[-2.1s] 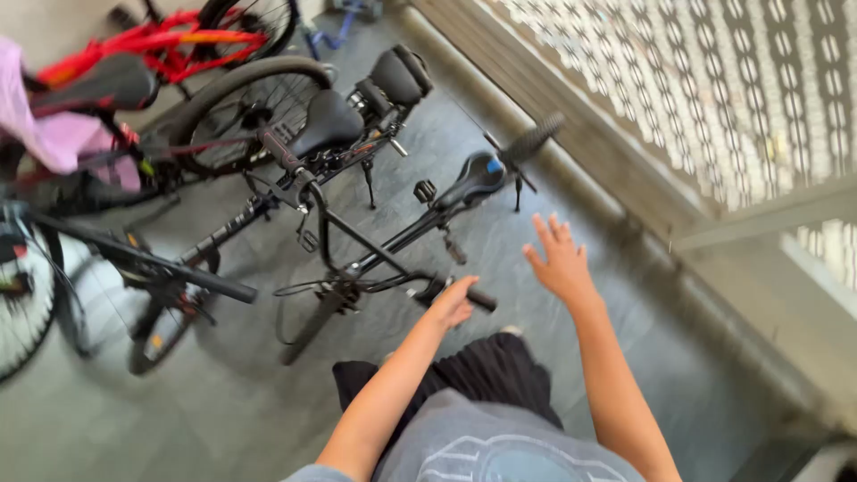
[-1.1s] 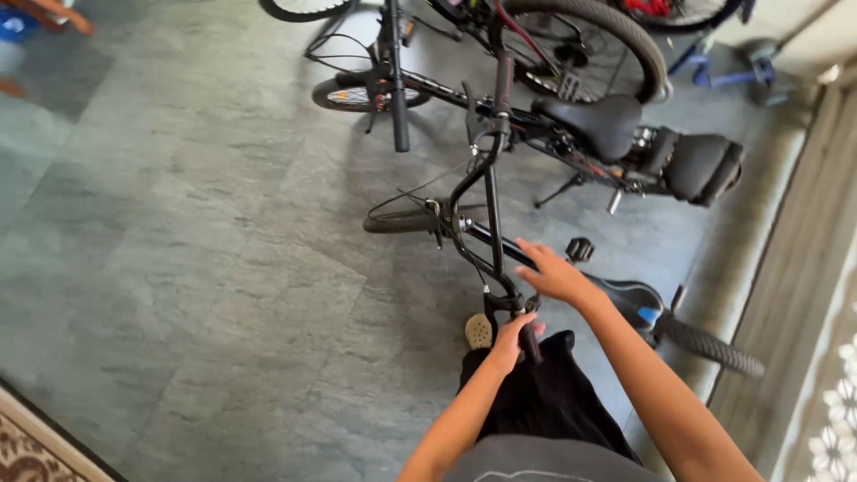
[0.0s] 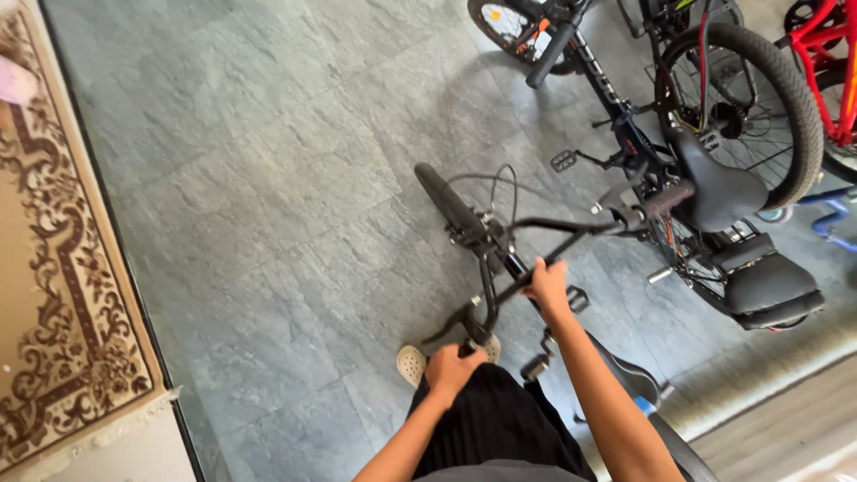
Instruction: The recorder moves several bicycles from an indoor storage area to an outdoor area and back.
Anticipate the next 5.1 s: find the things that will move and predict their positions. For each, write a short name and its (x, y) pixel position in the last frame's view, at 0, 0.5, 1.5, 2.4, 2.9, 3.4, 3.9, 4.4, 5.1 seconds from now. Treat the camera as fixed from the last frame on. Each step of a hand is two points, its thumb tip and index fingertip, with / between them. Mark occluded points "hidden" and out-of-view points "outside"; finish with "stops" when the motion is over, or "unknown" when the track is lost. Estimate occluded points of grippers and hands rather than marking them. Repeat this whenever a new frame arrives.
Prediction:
black BMX bicycle with blue-trimmed saddle: (536, 295) (466, 252) (348, 136) (379, 125) (400, 102) (384, 81) (367, 70) (318, 21) outside
black folding bicycle with orange fork: (636, 141) (636, 141) (636, 141) (648, 135) (638, 139) (636, 138) (531, 42) stops
left hand: (486, 353)/(474, 354) (417, 287)/(408, 297) (284, 184)/(277, 196) (284, 166)/(274, 173) (308, 131)/(293, 143) (295, 96)/(282, 110) (279, 83)/(266, 96) (239, 45)/(230, 56) outside
right hand: (538, 258)/(544, 264) (459, 194)/(472, 201) (336, 116)/(344, 123) outside (568, 31)/(608, 8) (584, 57)/(629, 31) outside outside outside

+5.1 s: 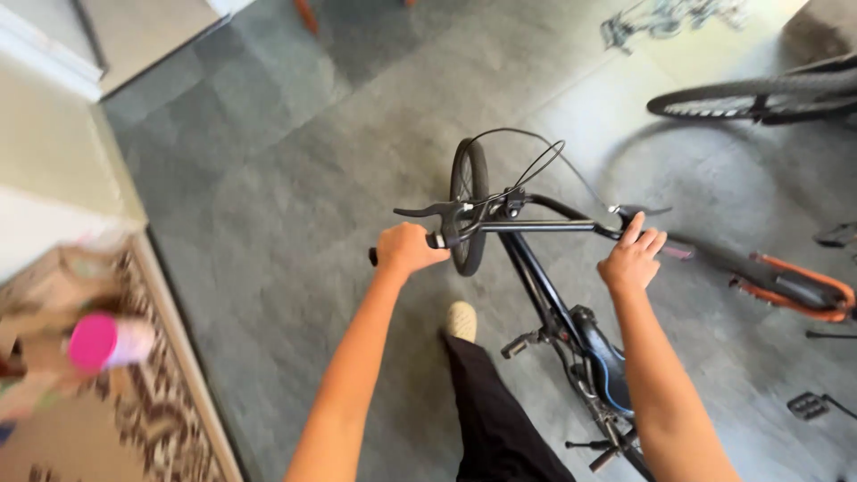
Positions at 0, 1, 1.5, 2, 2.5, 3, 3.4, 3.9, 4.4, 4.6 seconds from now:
black BMX bicycle with blue-trimmed saddle: (538, 281) (527, 5) outside outside outside outside outside outside outside outside
left hand: (447, 253)/(422, 249) outside outside outside outside outside outside outside outside outside
right hand: (607, 262)/(642, 212) (590, 30)/outside outside outside outside outside outside outside outside outside

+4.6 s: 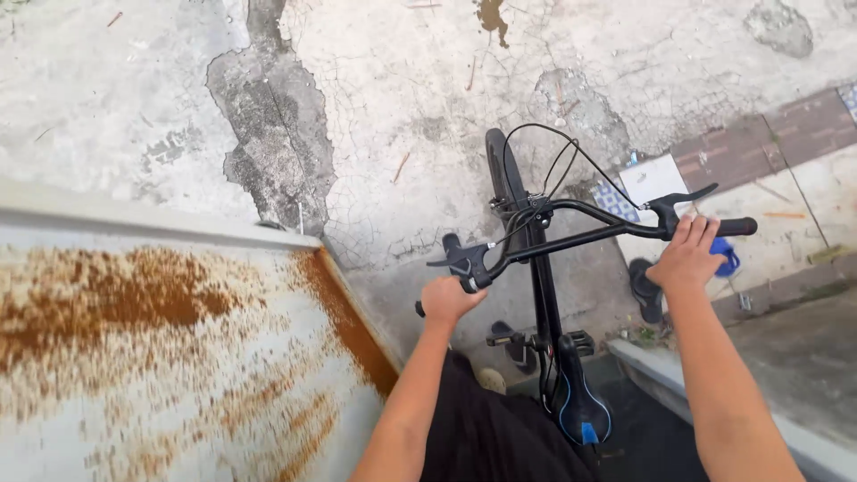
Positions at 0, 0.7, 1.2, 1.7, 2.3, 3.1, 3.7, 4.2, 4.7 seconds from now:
black BMX bicycle with blue-trimmed saddle: (545, 295) (461, 101) outside outside outside outside outside outside outside
left hand: (486, 293)/(459, 292) (413, 95)/(395, 109) outside outside outside outside outside outside outside
right hand: (648, 272)/(691, 215) (561, 54)/outside outside outside outside outside outside outside outside

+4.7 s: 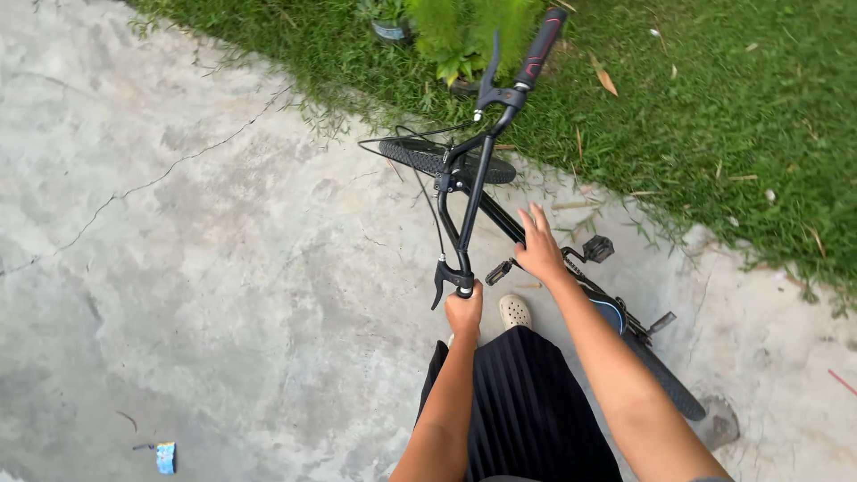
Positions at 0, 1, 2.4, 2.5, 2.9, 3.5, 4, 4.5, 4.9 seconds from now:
black BMX bicycle with blue-trimmed saddle: (516, 234) (576, 243) (604, 229) (610, 227) (609, 226) (604, 242) (601, 248) (612, 257) (624, 260)
left hand: (478, 281)/(473, 300) (561, 279)/(543, 294) (635, 256)/(633, 271) (636, 255)/(634, 271) (636, 255)/(633, 270) (605, 271)/(598, 285) (613, 290)/(604, 305) (622, 339)/(594, 317) (759, 434)/(757, 419)
right hand: (520, 244)/(522, 205) (637, 439)/(644, 418) outside/(721, 478) outside outside/(761, 478) (688, 426)/(699, 409) (706, 452)/(714, 431) (691, 418)/(701, 395) (741, 459)/(760, 436)

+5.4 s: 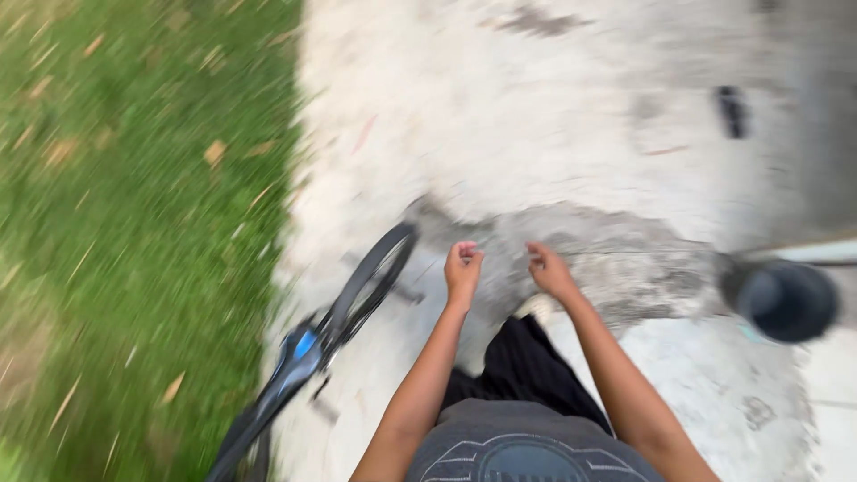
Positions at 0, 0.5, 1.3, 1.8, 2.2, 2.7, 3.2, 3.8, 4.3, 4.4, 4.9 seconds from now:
left hand: (480, 255)/(473, 248) (698, 164)/(694, 157) outside outside outside outside outside outside outside outside outside
right hand: (533, 263)/(529, 241) (737, 226)/(748, 208) outside outside outside outside outside outside outside outside outside

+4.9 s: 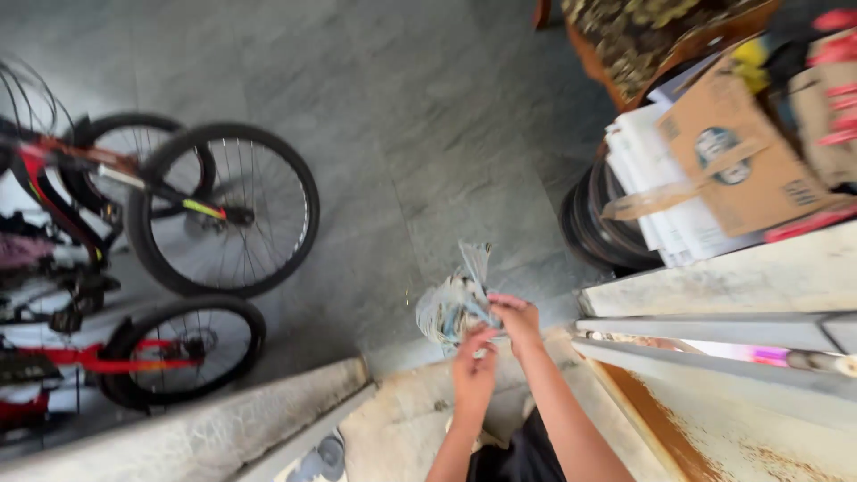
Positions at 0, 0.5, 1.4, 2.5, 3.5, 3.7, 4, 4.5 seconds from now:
tattered blue-gray rag: (455, 308) (498, 216) (540, 140) outside outside outside outside outside
left hand: (492, 348)/(493, 332) (472, 239)/(472, 235) (515, 127)/(507, 117) outside (580, 17)/(578, 26) (581, 18)/(578, 28) (559, 34)/(555, 42) outside
right hand: (490, 306)/(490, 297) (510, 178)/(512, 168) (560, 121)/(566, 118) outside outside (709, 1)/(708, 2) (611, 44)/(616, 41) outside

